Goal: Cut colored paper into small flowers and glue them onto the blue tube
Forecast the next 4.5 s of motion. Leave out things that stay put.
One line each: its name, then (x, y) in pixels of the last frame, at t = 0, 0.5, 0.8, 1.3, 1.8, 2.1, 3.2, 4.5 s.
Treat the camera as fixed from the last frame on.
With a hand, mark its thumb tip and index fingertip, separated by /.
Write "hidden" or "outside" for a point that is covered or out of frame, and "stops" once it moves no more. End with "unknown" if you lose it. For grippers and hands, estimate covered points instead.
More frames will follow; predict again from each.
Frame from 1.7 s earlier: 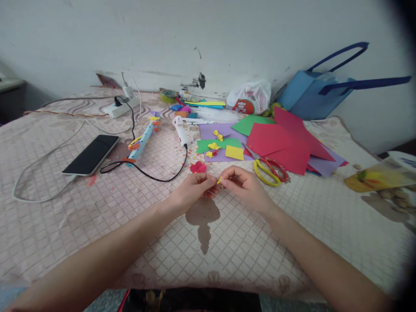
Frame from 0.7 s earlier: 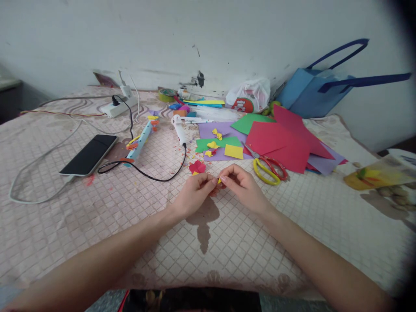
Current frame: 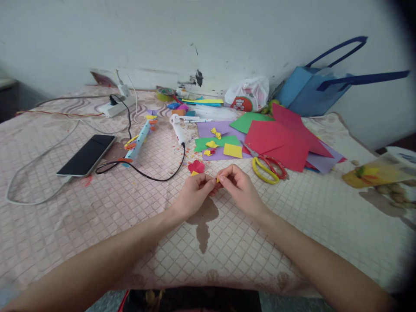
right hand: (221, 177)/(222, 180) (220, 178)/(222, 180) (221, 177)/(222, 180) (224, 171)/(221, 173) (217, 178)/(220, 182) (221, 175)/(221, 182) (229, 167)/(222, 186) (219, 177)/(223, 185)

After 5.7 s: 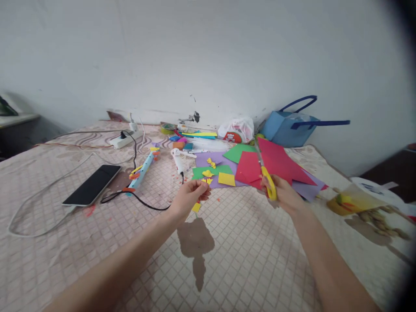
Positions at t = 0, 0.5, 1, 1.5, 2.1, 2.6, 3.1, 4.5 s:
small yellow paper flower: (207, 181) (197, 176) (196, 176) (202, 181) stops
yellow-handled scissors: (266, 175) (228, 207) (227, 212) (225, 213) (225, 213) (225, 213) (225, 214) (229, 213)
left hand: (210, 183)/(208, 189) (198, 179)/(197, 183) (197, 178)/(199, 183) (203, 184)/(203, 188) (204, 185)/(204, 189) stops
right hand: (259, 179)/(258, 182) (222, 213)/(226, 213) (219, 217)/(223, 216) (220, 219)/(222, 219) (220, 220)/(224, 220) (219, 220)/(222, 220) (219, 220)/(221, 220) (222, 219)/(230, 221)

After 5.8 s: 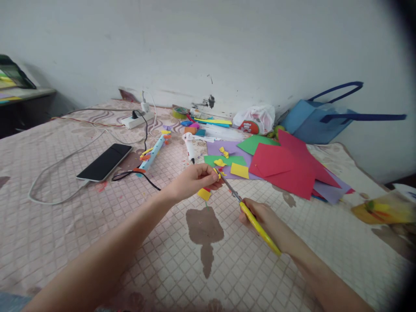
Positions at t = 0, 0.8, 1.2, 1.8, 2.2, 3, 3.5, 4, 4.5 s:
small yellow paper flower: (219, 175) (214, 178) (219, 180) (227, 188) (227, 190) stops
yellow-handled scissors: (246, 211) (248, 207) (272, 182) (274, 186) stops
left hand: (221, 176)/(217, 182) (217, 178)/(212, 182) (221, 181)/(218, 185) (223, 191)/(225, 193) (222, 192)/(224, 194) (222, 192)/(222, 195) (221, 193)/(222, 196) (222, 194)/(224, 196) (226, 192)/(224, 197)
right hand: (238, 216)/(245, 221) (240, 210)/(247, 217) (271, 185)/(281, 181) (230, 185)/(231, 188) (229, 190)/(230, 195) (229, 193)/(229, 194) stops

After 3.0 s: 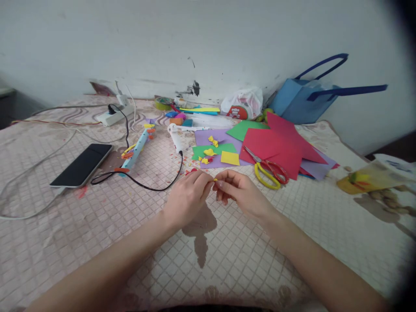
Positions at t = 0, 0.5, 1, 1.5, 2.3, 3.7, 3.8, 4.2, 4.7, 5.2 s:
left hand: (210, 183)/(211, 186) (209, 184)/(211, 186) (211, 185)/(214, 186) (214, 182)/(213, 187) (215, 183)/(214, 186) (214, 185)/(213, 179) (215, 185)/(214, 182) (215, 188)/(213, 182) (215, 187)/(212, 179) (214, 183)/(209, 177)
right hand: (217, 183)/(217, 184) (217, 184)/(217, 185) (217, 183)/(218, 183) (218, 184)/(219, 184) (219, 187)/(220, 187) (217, 189)/(219, 191) (218, 189)/(220, 190) (219, 190)/(219, 190) (219, 191)/(220, 191) (218, 186)/(218, 187)

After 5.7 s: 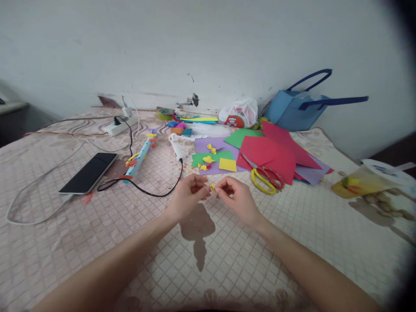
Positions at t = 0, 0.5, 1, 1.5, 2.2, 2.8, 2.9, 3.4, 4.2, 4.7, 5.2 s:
small yellow paper flower: (213, 187) (212, 191) (214, 191) (192, 183) (195, 176) (205, 171) (206, 172) (207, 176) (204, 176) (202, 173) (204, 172)
red paper flower: (191, 177) (191, 177) (191, 177) (191, 177) (191, 174) (203, 168) (205, 169) (204, 173) stops
left hand: (212, 189)/(208, 182) (213, 188)/(208, 185) (200, 176)/(198, 172) (182, 174)/(182, 175) (184, 174)/(185, 173) (205, 173)/(203, 174) (207, 173)/(205, 175) (208, 174)/(205, 179) (205, 170)/(205, 182) (205, 173)/(202, 179) (206, 170)/(206, 178)
right hand: (217, 189)/(217, 192) (214, 191)/(218, 194) (215, 188)/(219, 188) (194, 180)/(194, 180) (196, 175)/(199, 174) (208, 167)/(208, 174) (208, 169)/(209, 176) (207, 172)/(210, 180) (207, 174)/(209, 181) (212, 168)/(213, 175) (207, 175)/(209, 177)

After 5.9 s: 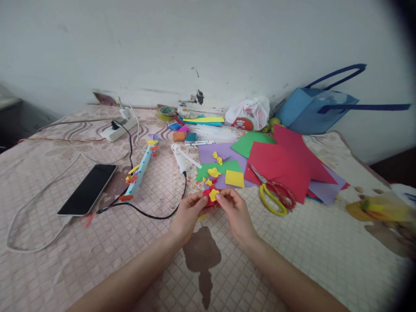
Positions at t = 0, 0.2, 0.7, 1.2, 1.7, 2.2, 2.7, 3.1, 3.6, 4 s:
small yellow paper flower: (213, 195) (213, 196) (211, 198) (210, 199) (202, 191) (211, 196) (204, 195) stops
red paper flower: (211, 198) (211, 201) (209, 200) (209, 200) (199, 193) (211, 198) (204, 196) stops
larger yellow paper rectangle: (235, 179) (235, 179) (235, 179) (235, 179) (235, 179) (235, 179) (235, 178) (236, 175) (216, 207) (220, 214)
left hand: (211, 197)/(211, 199) (211, 196)/(214, 200) (211, 199)/(209, 201) (209, 196)/(207, 201) (201, 189)/(198, 194) (210, 193)/(206, 198) (202, 194)/(201, 197) (192, 187)/(192, 189) (217, 209)/(221, 210) (221, 216)/(220, 215)
right hand: (219, 194)/(220, 198) (217, 196)/(219, 201) (216, 198)/(221, 190) (215, 199)/(217, 192) (243, 187)/(237, 177) (231, 187)/(226, 182) (239, 188)/(232, 177) (248, 182)/(242, 180) (235, 219)/(224, 213) (236, 219)/(231, 210)

